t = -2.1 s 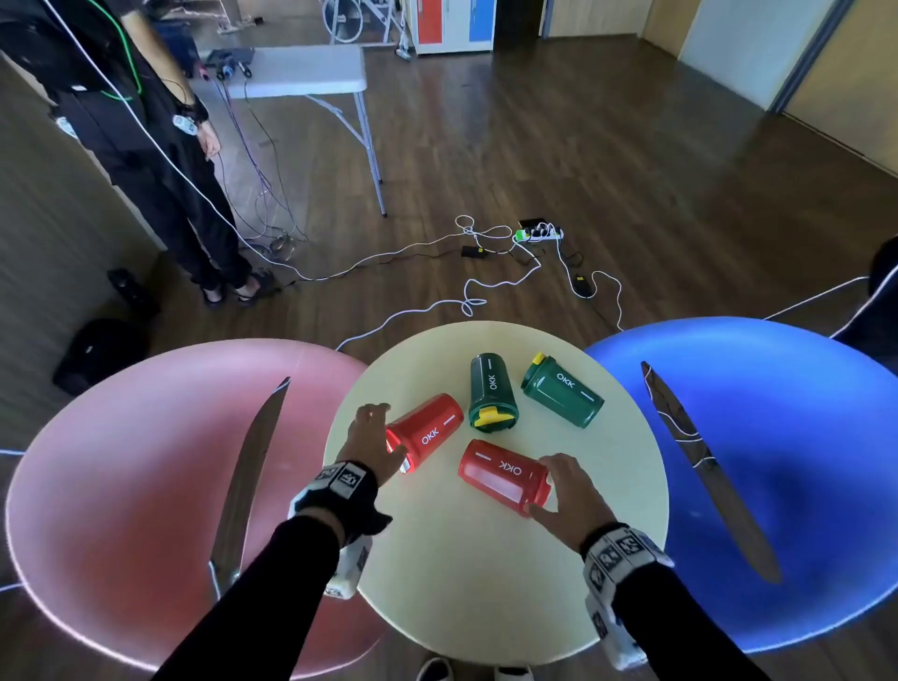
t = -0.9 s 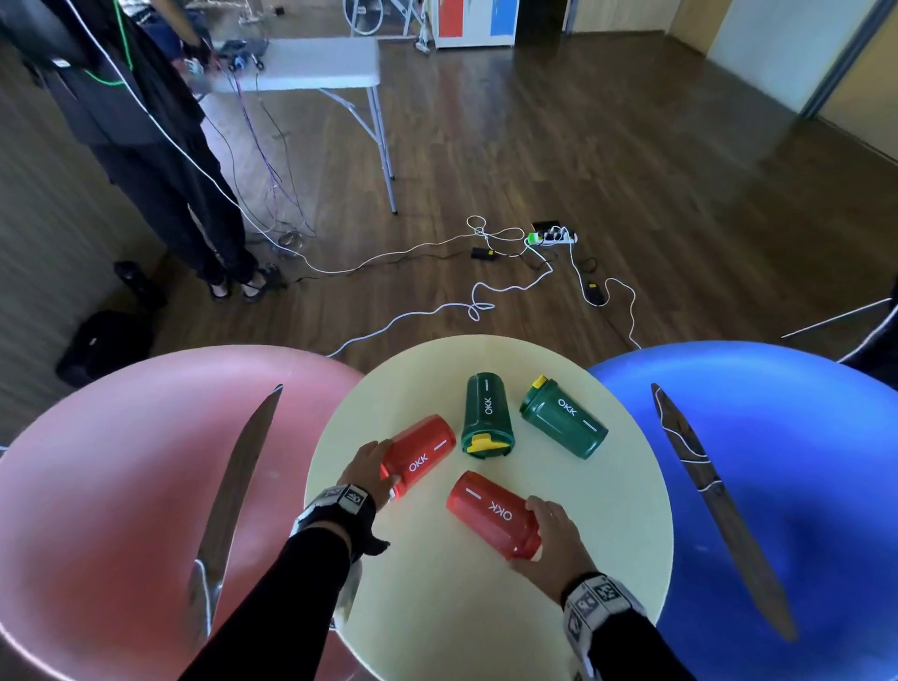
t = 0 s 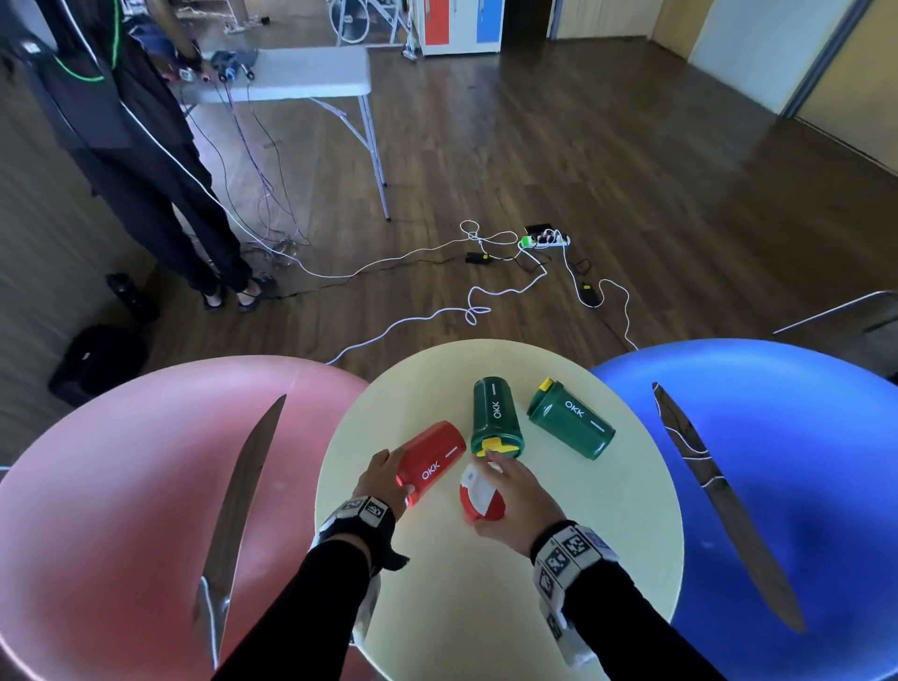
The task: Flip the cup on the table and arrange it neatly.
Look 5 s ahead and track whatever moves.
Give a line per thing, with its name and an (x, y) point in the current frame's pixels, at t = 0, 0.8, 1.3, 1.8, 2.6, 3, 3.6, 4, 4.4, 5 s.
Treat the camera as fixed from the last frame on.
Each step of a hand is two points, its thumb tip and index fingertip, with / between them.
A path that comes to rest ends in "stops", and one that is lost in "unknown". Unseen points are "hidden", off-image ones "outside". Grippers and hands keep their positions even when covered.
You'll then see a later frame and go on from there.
green cup with green and yellow lid: (571, 418) (571, 418) (550, 405) (550, 405) (555, 415) (567, 439) (559, 446) stops
right hand: (469, 517)/(472, 453) (474, 517)/(475, 454) (549, 429)/(547, 384) (567, 430)/(538, 382) (557, 440)/(555, 410) (558, 464)/(586, 438) (526, 431)/(550, 395) (479, 421)/(484, 380) (478, 456)/(480, 397) (477, 409)/(483, 388)

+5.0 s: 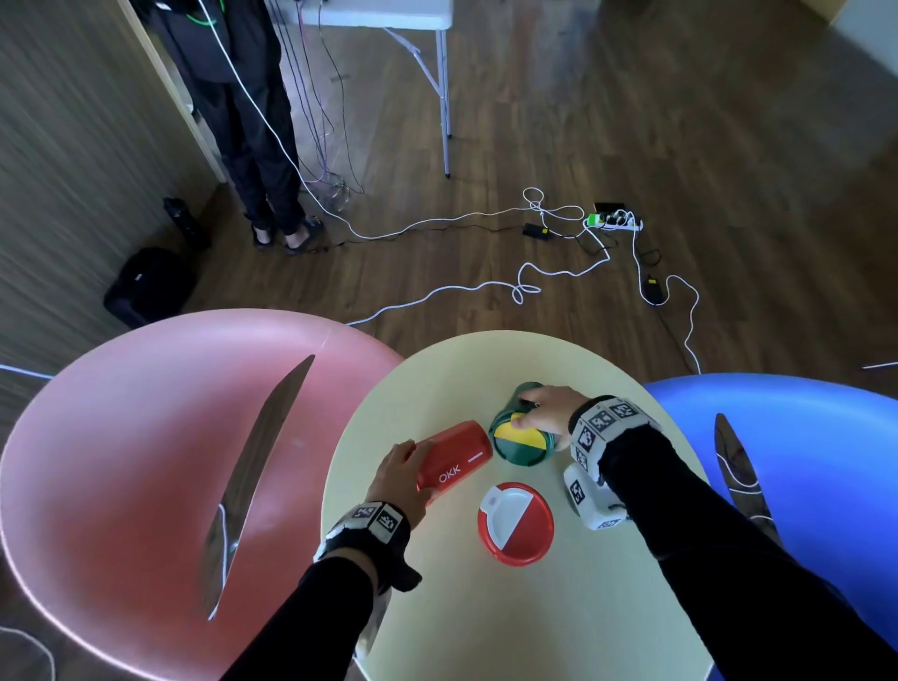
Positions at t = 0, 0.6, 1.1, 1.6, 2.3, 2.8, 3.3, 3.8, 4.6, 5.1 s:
red cup with red and white lid: (452, 458) (452, 458) (453, 459) (449, 457) (504, 425) (521, 424) (510, 429) stops
green cup with green and yellow lid: (606, 490) (606, 490) (606, 490) (606, 490) (611, 493) (612, 490) (612, 490) (617, 497) (618, 500) (595, 545)
green cup with green and yellow lid: (522, 428) (559, 388) stops
left hand: (433, 485)/(427, 436) (433, 484)/(427, 435) (433, 487)/(427, 437) (435, 499)/(426, 437) (513, 448)/(493, 384) (527, 459)/(523, 383) (542, 514)/(489, 467) (528, 567)/(530, 467) (534, 573)/(534, 472) (534, 580)/(536, 477)
right hand: (515, 422)/(524, 396) (582, 373)/(578, 348) (586, 383)/(593, 348) (586, 459)/(606, 428) (583, 464)/(605, 440) (584, 463)/(605, 437) (591, 517)/(616, 440) (605, 515)/(630, 443) (611, 531)/(627, 451) (584, 580)/(599, 492)

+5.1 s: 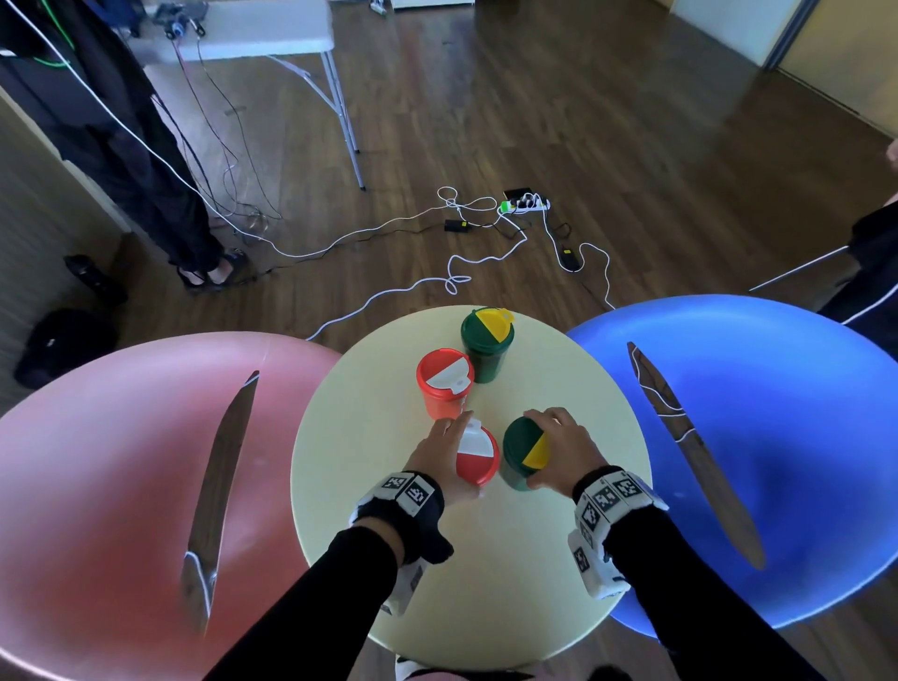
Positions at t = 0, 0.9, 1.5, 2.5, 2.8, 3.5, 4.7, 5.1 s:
red cup with red and white lid: (474, 455) (475, 475) (476, 480) (487, 485) (489, 482) (488, 482) (480, 485) (480, 485)
left hand: (484, 493)/(472, 412) (486, 515)/(476, 436) (488, 519)/(478, 445) (500, 524)/(485, 449) (501, 520)/(488, 447) (503, 525)/(487, 445) (436, 388)/(460, 361) (457, 389)/(437, 359)

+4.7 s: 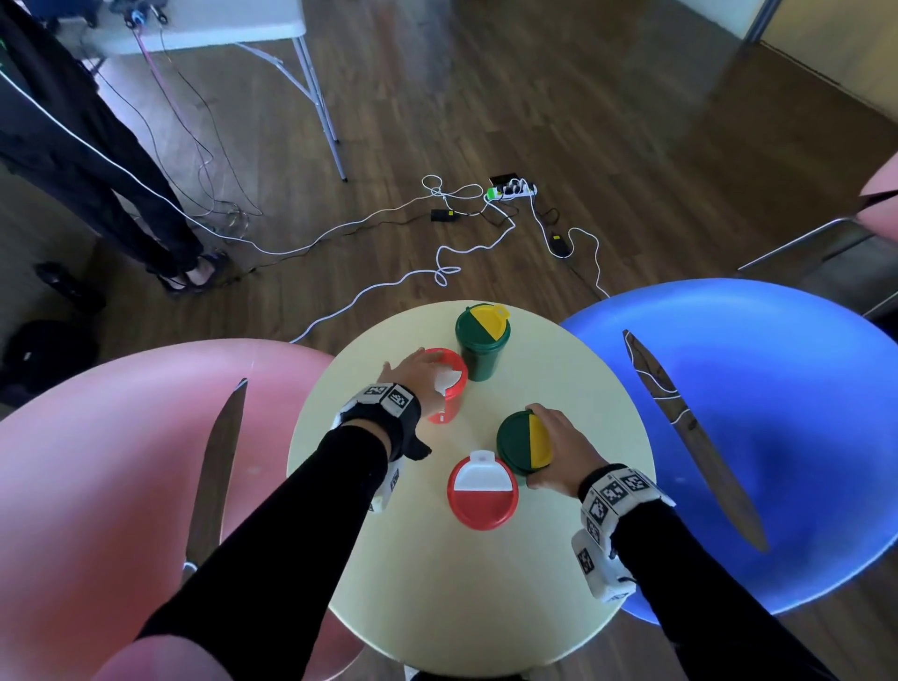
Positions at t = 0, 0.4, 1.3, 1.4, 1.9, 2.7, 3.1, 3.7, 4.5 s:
red cup with red and white lid: (445, 383) (444, 384) (435, 407) (433, 415) (429, 438) stops
left hand: (433, 392)/(456, 363) (454, 392)/(432, 361) (437, 432)/(430, 373) (434, 442)/(427, 381) (433, 466)/(424, 400) (444, 482)/(426, 406) (450, 481)/(427, 405) (439, 479)/(427, 406) (439, 482)/(428, 407)
right hand: (527, 483)/(529, 406) (526, 483)/(529, 405) (526, 484)/(530, 406) (525, 484)/(529, 406) (527, 484)/(530, 406) (532, 484)/(534, 406) (537, 488)/(536, 410) (515, 438)/(534, 377) (480, 362)/(488, 302)

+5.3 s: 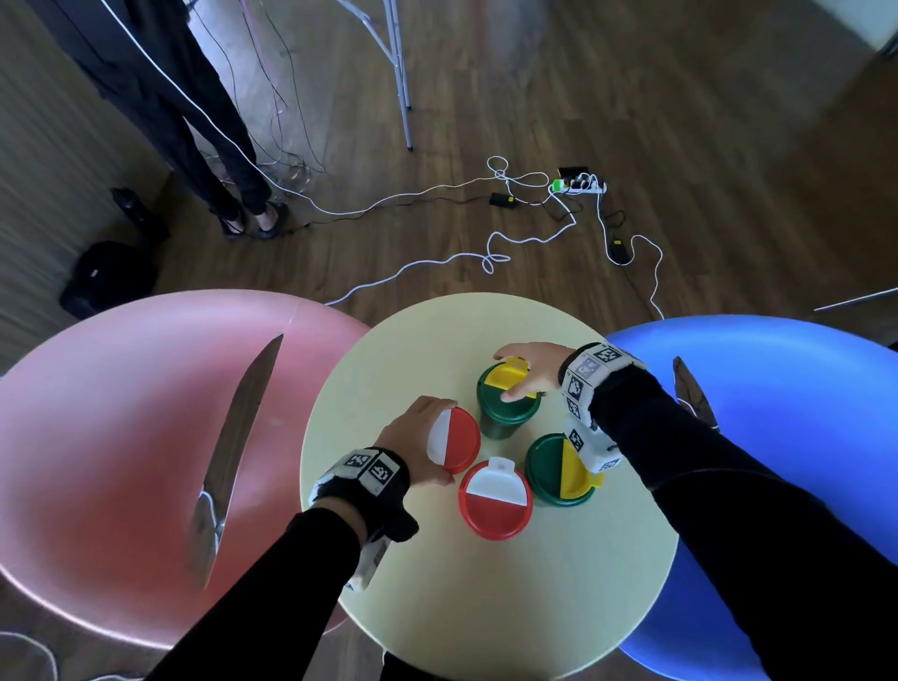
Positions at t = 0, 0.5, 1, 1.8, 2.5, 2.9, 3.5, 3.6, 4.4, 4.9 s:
right hand: (503, 399)/(497, 359) (513, 405)/(502, 376) (520, 389)/(502, 374) (516, 387)/(505, 365) (562, 526)/(562, 429) (559, 513)/(563, 427) (555, 502)/(559, 415) (552, 505)/(560, 414) (510, 576)/(506, 486) (496, 573)/(518, 495)

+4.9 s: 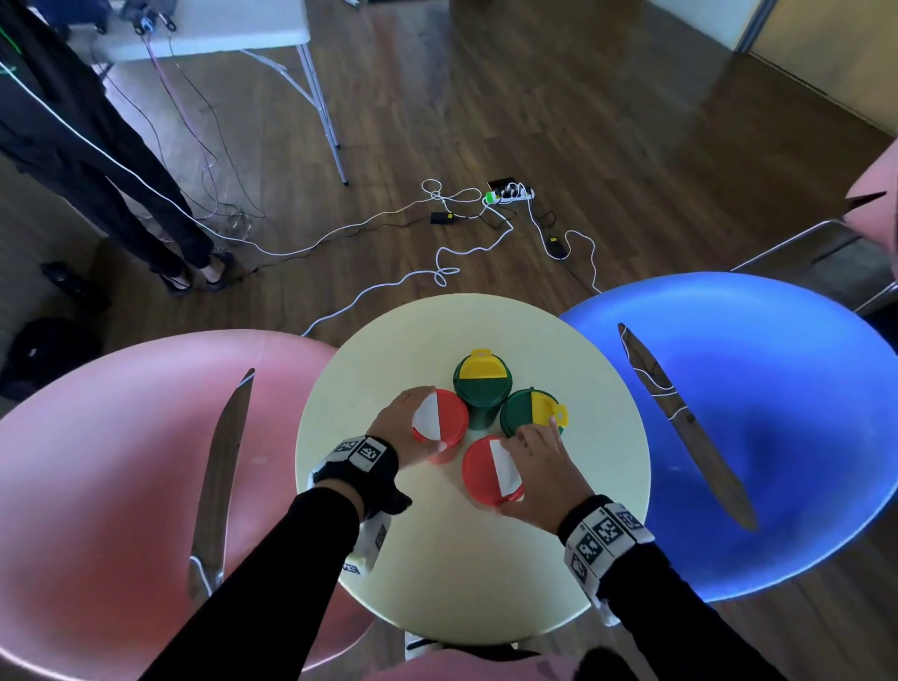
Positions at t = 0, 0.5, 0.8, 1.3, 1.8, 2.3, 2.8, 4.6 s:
right hand: (499, 527)/(504, 456) (494, 539)/(502, 472) (503, 531)/(500, 466) (504, 515)/(498, 441) (479, 509)/(495, 436) (481, 507)/(490, 433) (477, 499)/(485, 430) unknown

